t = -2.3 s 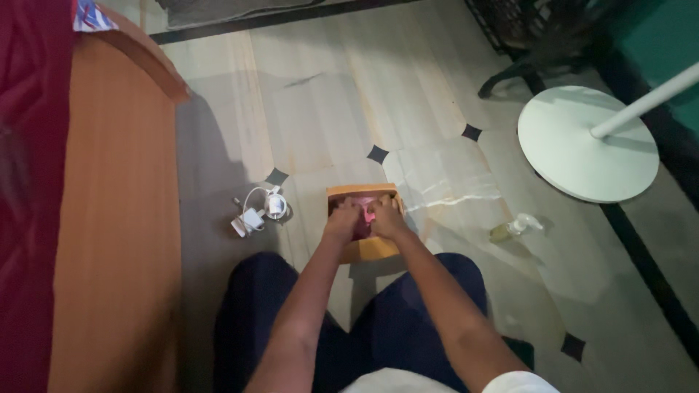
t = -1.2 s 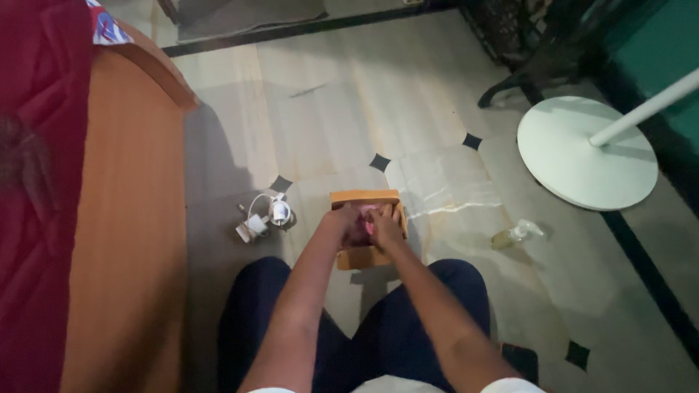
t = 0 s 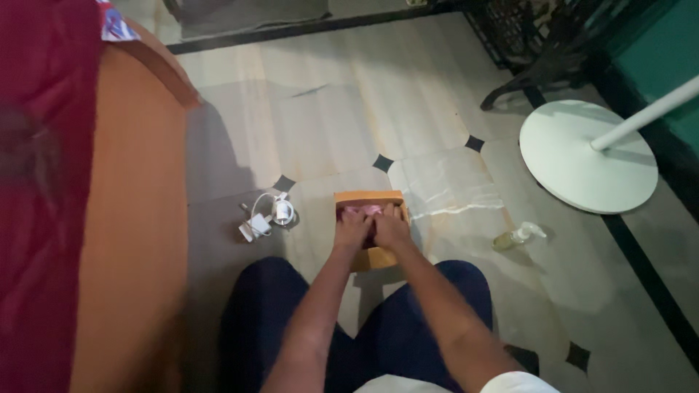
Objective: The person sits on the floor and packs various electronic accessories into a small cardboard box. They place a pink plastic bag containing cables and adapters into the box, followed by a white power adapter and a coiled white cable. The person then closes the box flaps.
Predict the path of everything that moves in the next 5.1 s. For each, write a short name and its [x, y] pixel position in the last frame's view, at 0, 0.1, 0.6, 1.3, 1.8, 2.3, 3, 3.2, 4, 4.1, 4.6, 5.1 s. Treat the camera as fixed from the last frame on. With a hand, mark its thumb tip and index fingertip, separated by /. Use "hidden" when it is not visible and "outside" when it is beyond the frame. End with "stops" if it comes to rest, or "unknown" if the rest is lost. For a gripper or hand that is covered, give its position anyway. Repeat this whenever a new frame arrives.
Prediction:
coiled white cable with tag: [284, 211] [284, 211] [284, 211] [284, 211] [284, 211] [284, 211] [284, 211] [282, 204] [301, 222] [301, 223] [350, 218] [405, 210]
left hand: [366, 226]/[368, 216] [366, 227]/[368, 220] [367, 221]/[370, 205] [371, 232]/[370, 213] [368, 228]/[366, 212] [354, 236]/[351, 220] [302, 220]/[295, 209] [298, 215]/[293, 201] [310, 230]/[297, 212] [313, 229]/[296, 215] [354, 233]/[341, 208] [375, 242]/[361, 223]
right hand: [377, 233]/[377, 216] [374, 234]/[378, 221] [378, 230]/[373, 212] [376, 233]/[377, 210] [373, 223]/[374, 212] [370, 236]/[381, 214] [308, 225]/[307, 211] [313, 229]/[311, 215] [314, 228]/[311, 214] [321, 225]/[317, 211] [349, 216]/[351, 203] [398, 221]/[406, 190]

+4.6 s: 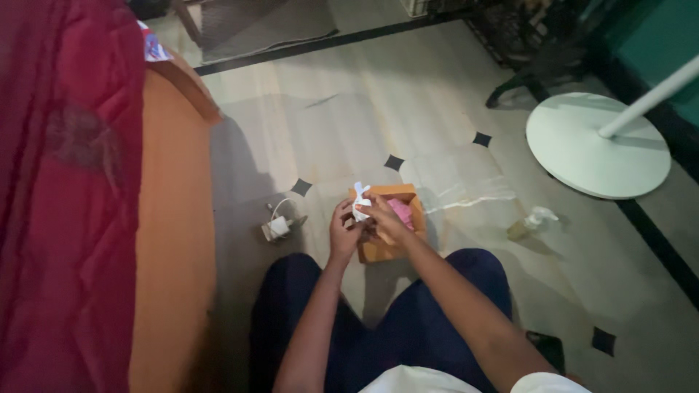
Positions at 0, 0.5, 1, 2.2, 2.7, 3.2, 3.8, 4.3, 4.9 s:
coiled white cable with tag: [362, 207] [412, 198] [386, 209] [372, 208] [391, 208] hidden hidden [396, 206] [410, 214]
left hand: [366, 222]/[353, 200] [387, 232]/[372, 214] [385, 237]/[364, 209] [383, 240]/[368, 213] [384, 239]/[365, 214] [383, 239]/[367, 215] [385, 239]/[370, 216] [384, 238]/[370, 216] [345, 229]/[335, 207]
right hand: [361, 207]/[362, 196] [408, 211]/[414, 181] [394, 223]/[384, 201] [379, 220]/[372, 209] [388, 214]/[390, 201] [385, 212]/[394, 194] [384, 210]/[396, 184] [387, 220]/[406, 195] [357, 218]/[364, 193]

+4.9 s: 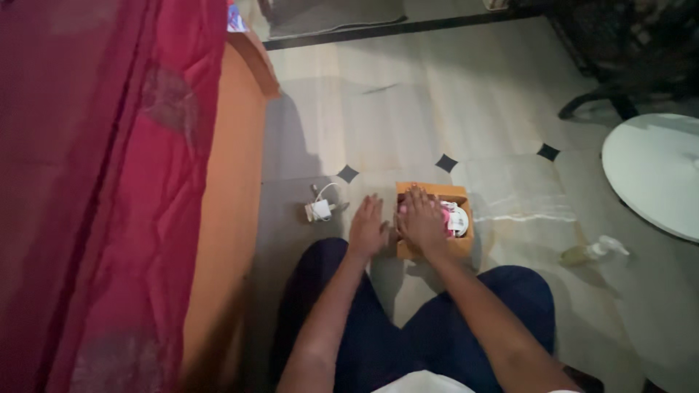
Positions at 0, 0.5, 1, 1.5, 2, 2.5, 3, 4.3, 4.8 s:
white power adapter with cable: [319, 210] [319, 210] [319, 206] [372, 201] [423, 191] [452, 186] [452, 195] [420, 195] [430, 203]
left hand: [386, 222]/[380, 198] [327, 208]/[298, 190] [317, 211]/[311, 200] [374, 213]/[368, 200] [422, 199]/[423, 185] [417, 186]/[406, 168] [453, 217]/[440, 167] [412, 169]/[438, 188] [442, 211]/[437, 196]
right hand: [400, 213]/[411, 190] [347, 214]/[351, 185] [348, 220]/[351, 194] [395, 208]/[398, 184] [432, 206]/[432, 190] [449, 205]/[459, 172] [453, 218]/[449, 176] [459, 206]/[451, 202] [465, 197]/[461, 190]

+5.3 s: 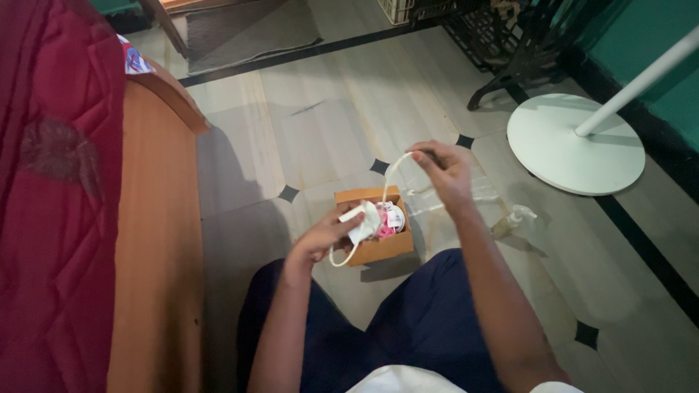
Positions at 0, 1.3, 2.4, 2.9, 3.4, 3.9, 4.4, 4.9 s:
white power adapter with cable: [362, 222] [365, 206] [357, 190] [354, 190] [371, 208] [368, 192] [351, 172] [375, 190]
left hand: [362, 215]/[365, 208] [362, 204]/[364, 194] [365, 195]/[352, 182] [362, 199]/[346, 179] [375, 226]/[378, 198] [370, 207]/[358, 180] [361, 185]/[346, 157] [377, 209]/[376, 174]
right hand: [416, 158]/[412, 153] [391, 200]/[386, 192] [369, 220]/[363, 216] [386, 198]/[386, 192] [385, 190]/[382, 183] [384, 194]/[378, 192] [375, 212]/[374, 212] [390, 189]/[390, 184]

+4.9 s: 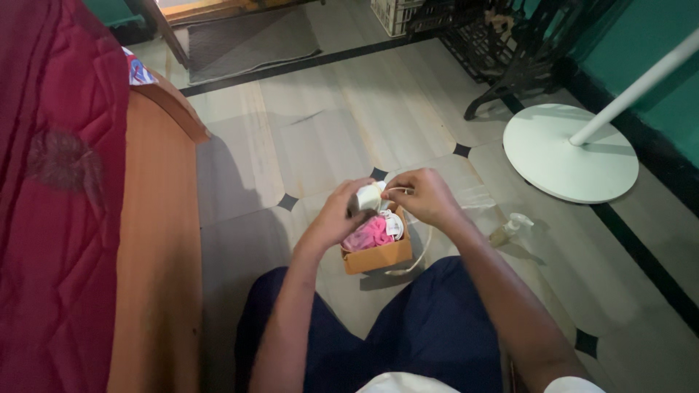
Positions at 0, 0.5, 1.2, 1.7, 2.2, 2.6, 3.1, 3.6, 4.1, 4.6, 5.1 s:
white power adapter with cable: [371, 196] [382, 214] [349, 180] [367, 193] [384, 207] [361, 180] [367, 184] [391, 217] [393, 224] [384, 219] [379, 204]
left hand: [374, 215]/[373, 181] [378, 233]/[378, 197] [355, 194]/[343, 172] [367, 208]/[361, 181] [380, 228]/[378, 195] [365, 197]/[354, 168] [371, 200]/[358, 170] [387, 220]/[390, 200] [389, 218]/[393, 212] [376, 202]/[380, 197] [377, 214]/[379, 187]
right hand: [386, 195]/[387, 191] [390, 195]/[388, 191] [378, 217]/[373, 218] [390, 195]/[390, 189] [398, 195]/[392, 191] [382, 218]/[378, 221] [387, 210]/[387, 198] [384, 192]/[391, 193] [382, 184]/[381, 180] [390, 190]/[384, 186] [390, 211]/[386, 181]

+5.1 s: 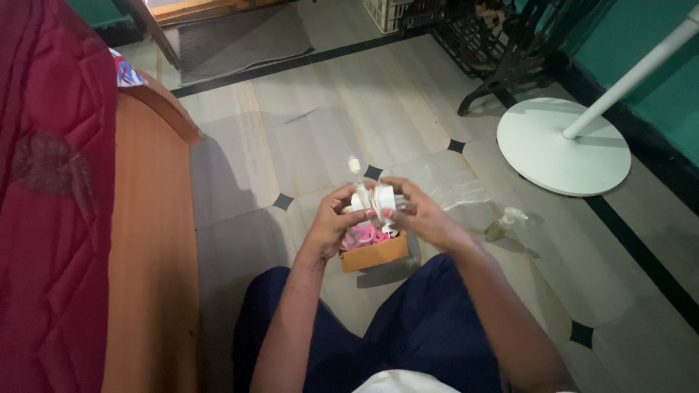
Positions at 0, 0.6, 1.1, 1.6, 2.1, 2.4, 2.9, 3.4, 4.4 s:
white power adapter with cable: [374, 203] [380, 207] [380, 205] [385, 204] [390, 204] [390, 202] [387, 200] [389, 194] [385, 200]
left hand: [371, 213]/[373, 186] [370, 218]/[373, 193] [368, 210]/[370, 195] [376, 214]/[378, 191] [374, 205]/[375, 194] [373, 200]/[377, 192] [374, 195]/[361, 174] [376, 195]/[367, 169] [374, 197]/[379, 193]
right hand: [385, 210]/[380, 180] [379, 227]/[380, 191] [380, 224]/[380, 187] [377, 221]/[382, 184] [377, 223]/[382, 185] [377, 220]/[383, 185] [376, 216]/[383, 183] [380, 211]/[387, 174] [375, 217]/[379, 185]

